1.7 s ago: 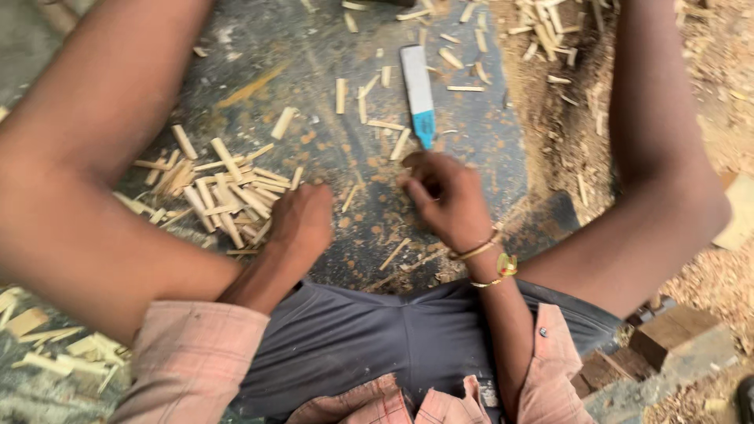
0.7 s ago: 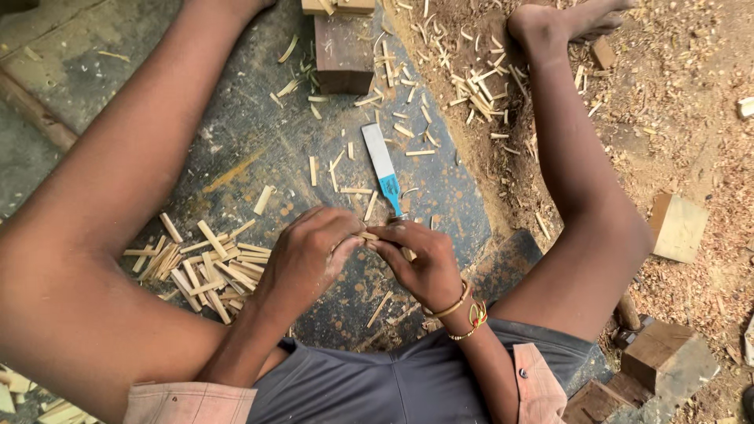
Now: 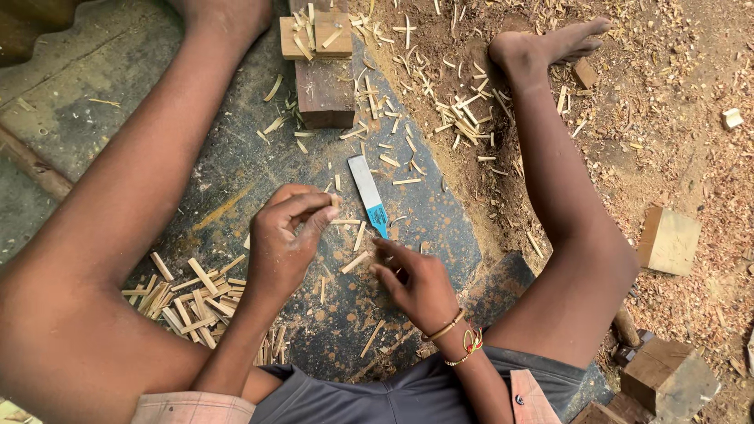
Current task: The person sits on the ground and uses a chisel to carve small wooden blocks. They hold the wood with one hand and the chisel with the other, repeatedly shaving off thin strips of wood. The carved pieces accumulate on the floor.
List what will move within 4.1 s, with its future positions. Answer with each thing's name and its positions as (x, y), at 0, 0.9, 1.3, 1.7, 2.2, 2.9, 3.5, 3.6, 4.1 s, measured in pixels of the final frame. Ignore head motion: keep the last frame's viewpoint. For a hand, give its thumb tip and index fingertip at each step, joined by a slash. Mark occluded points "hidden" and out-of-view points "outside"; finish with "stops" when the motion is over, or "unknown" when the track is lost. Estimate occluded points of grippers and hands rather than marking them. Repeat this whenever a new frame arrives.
chisel with blue blade and wooden handle: (378, 219) (378, 219) (374, 225) (376, 224) (375, 218) (355, 214) (355, 214) (355, 214) (384, 229)
thin pale wooden stick: (335, 203) (304, 89) (304, 92) (311, 92) (311, 87) (303, 85) (300, 85) stops
left hand: (333, 212)/(336, 201) (302, 99)/(296, 95) (308, 111)/(296, 102) (313, 117)/(303, 101) (310, 108)/(305, 106) (296, 114)/(298, 104) (296, 113)/(298, 111) (296, 116)/(298, 108) (295, 115)/(296, 114)
right hand: (375, 268)/(376, 237) (379, 284)/(404, 259) (379, 281)/(403, 258) (379, 279)/(400, 257) (383, 271)/(403, 253) (363, 132)/(373, 127) (412, 188)/(415, 177) (386, 242)/(398, 216) (388, 299)/(405, 274)

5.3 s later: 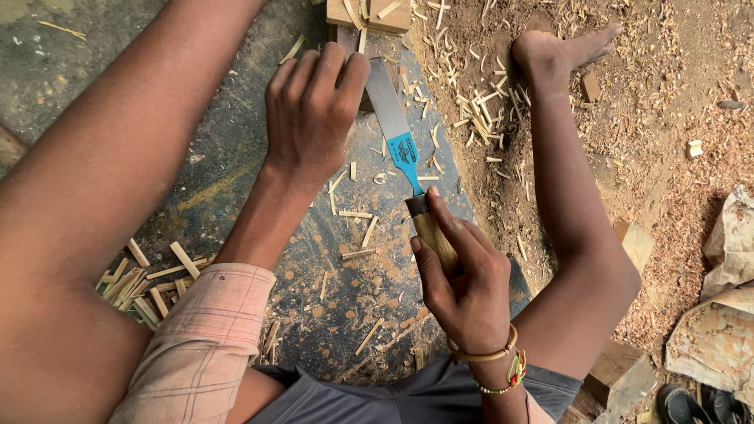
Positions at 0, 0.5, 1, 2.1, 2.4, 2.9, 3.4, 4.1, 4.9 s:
chisel with blue blade and wooden handle: (405, 155) (409, 160) (394, 164) (390, 143) (400, 129) (434, 158) (417, 160) (403, 148) (426, 168)
thin pale wooden stick: (362, 41) (363, 51) (358, 63) (366, 39) (372, 44) (380, 52) (376, 51) (374, 39) (387, 57)
left hand: (349, 74)/(357, 63) (353, 75)/(342, 65) (349, 81)/(320, 68) (355, 72)/(320, 68) (366, 76)/(330, 65) (367, 76)/(350, 71) (364, 77)/(343, 73) (363, 77)/(346, 76) (376, 84)/(373, 72)
right hand: (417, 244)/(434, 188) (426, 244)/(436, 189) (413, 248)/(426, 195) (391, 230)/(410, 176) (389, 212)/(418, 156) (429, 238)/(456, 188) (423, 249)/(438, 189) (399, 220)/(419, 169) (421, 241)/(442, 193)

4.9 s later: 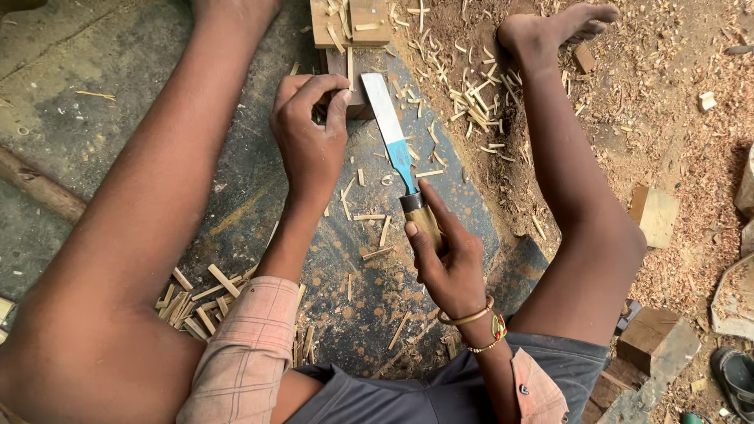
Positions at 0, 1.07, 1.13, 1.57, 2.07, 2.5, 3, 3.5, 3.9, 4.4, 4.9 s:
chisel with blue blade and wooden handle: (401, 159) (392, 156) (390, 155) (377, 144) (400, 133) (409, 165) (409, 157) (406, 157) (399, 161) (396, 160) (392, 160)
left hand: (345, 92)/(340, 83) (336, 89)/(329, 95) (336, 87)/(326, 95) (331, 83)/(305, 80) (338, 87)/(335, 83) (343, 93)/(335, 90) unknown
right hand: (409, 226)/(422, 179) (409, 225)/(416, 177) (407, 223)/(415, 176) (391, 210)/(401, 165) (407, 207)/(422, 162) (423, 232)/(435, 191) (424, 223)/(435, 183) (420, 219)/(430, 180) (416, 221)/(424, 182) stops

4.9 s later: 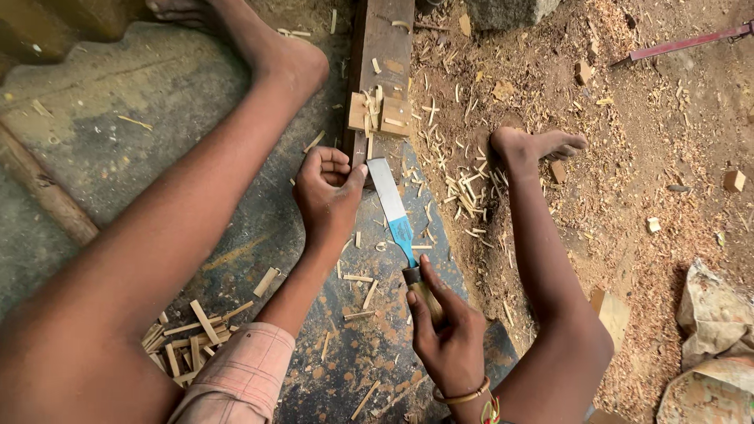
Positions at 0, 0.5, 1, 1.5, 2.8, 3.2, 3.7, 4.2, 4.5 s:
chisel with blue blade and wooden handle: (403, 234) (384, 216) (412, 226) (394, 240) (407, 241) (405, 242) (402, 233) (408, 242) (391, 229)
thin pale wooden stick: (370, 147) (374, 150) (377, 152) (361, 145) (375, 147) (370, 152) (373, 145) (376, 151) (385, 150)
left hand: (361, 166)/(346, 165) (360, 169)/(342, 160) (370, 175)/(371, 165) (356, 168)/(355, 163) (366, 168)/(349, 176) (363, 169)/(345, 177) (363, 168)/(347, 176) (366, 170)/(348, 176) (375, 169)/(357, 176)
right hand: (412, 295)/(424, 258) (383, 266)/(399, 232) (413, 292)/(427, 254) (396, 302)/(411, 263) (413, 316)/(431, 265) (415, 318)/(423, 269) (408, 310)/(419, 262) (418, 321)/(424, 263) (569, 147)/(564, 144)

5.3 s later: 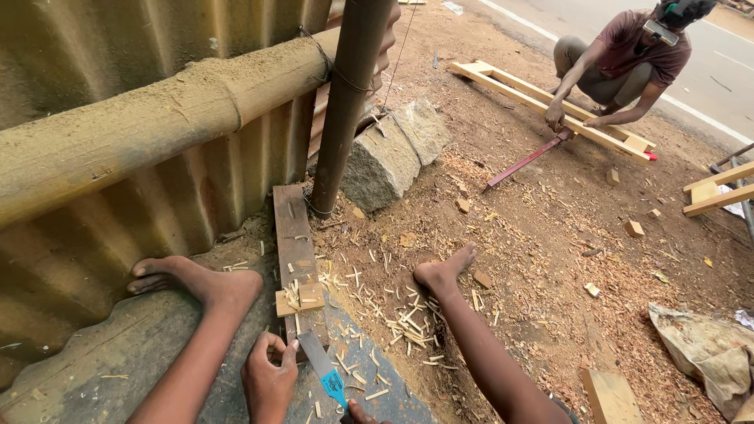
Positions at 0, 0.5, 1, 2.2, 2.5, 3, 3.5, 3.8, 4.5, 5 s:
chisel with blue blade and wooden handle: (333, 385) (329, 393) (330, 394) (319, 394) (305, 399) (300, 388) (296, 385) (282, 376) (309, 371) (300, 384)
thin pale wooden stick: (297, 324) (296, 332) (297, 334) (281, 331) (268, 329) stops
left hand: (294, 344)/(281, 353) (293, 350)/(279, 359) (292, 352)/(281, 362) (276, 348)/(263, 357) (269, 344)/(253, 353) stops
right hand: (432, 270)/(473, 245) (447, 253)/(482, 255) (441, 274)/(484, 256) outside/(337, 412) outside/(325, 416) outside/(321, 402) outside/(312, 397) outside/(295, 389) outside/(327, 387) outside/(320, 396)

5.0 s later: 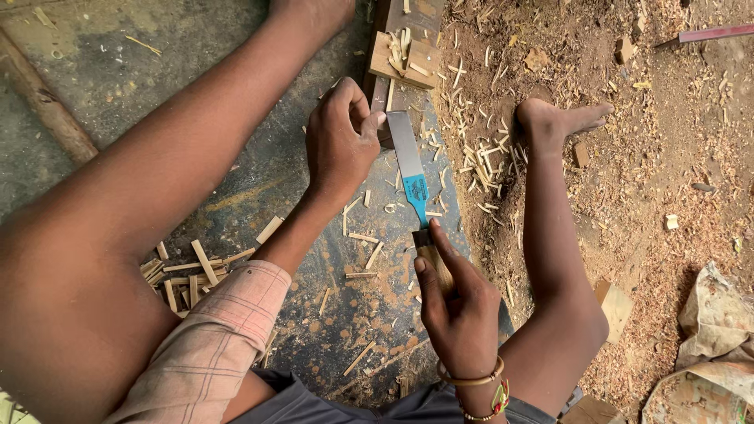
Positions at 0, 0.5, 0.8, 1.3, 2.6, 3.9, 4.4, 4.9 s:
chisel with blue blade and wooden handle: (416, 193) (407, 183) (402, 177) (431, 178) (404, 241) (422, 236) (440, 215) (434, 198)
thin pale wooden stick: (390, 97) (383, 92) (387, 85) (393, 96) (563, 166) (412, 115) (411, 113) (410, 107)
left hand: (382, 116)/(360, 116) (375, 113)/(352, 109) (377, 108)/(356, 107) (382, 111)/(361, 109) (524, 186)/(523, 181) (408, 139)/(399, 139) (408, 134)/(397, 132) (399, 134)/(394, 128)
right hand: (420, 260)/(434, 220) (410, 251)/(426, 213) (399, 235)/(416, 200) (420, 249)/(441, 210) (396, 299)/(415, 275) (412, 294)/(423, 275) (429, 285)/(458, 236) (432, 265)/(445, 218)

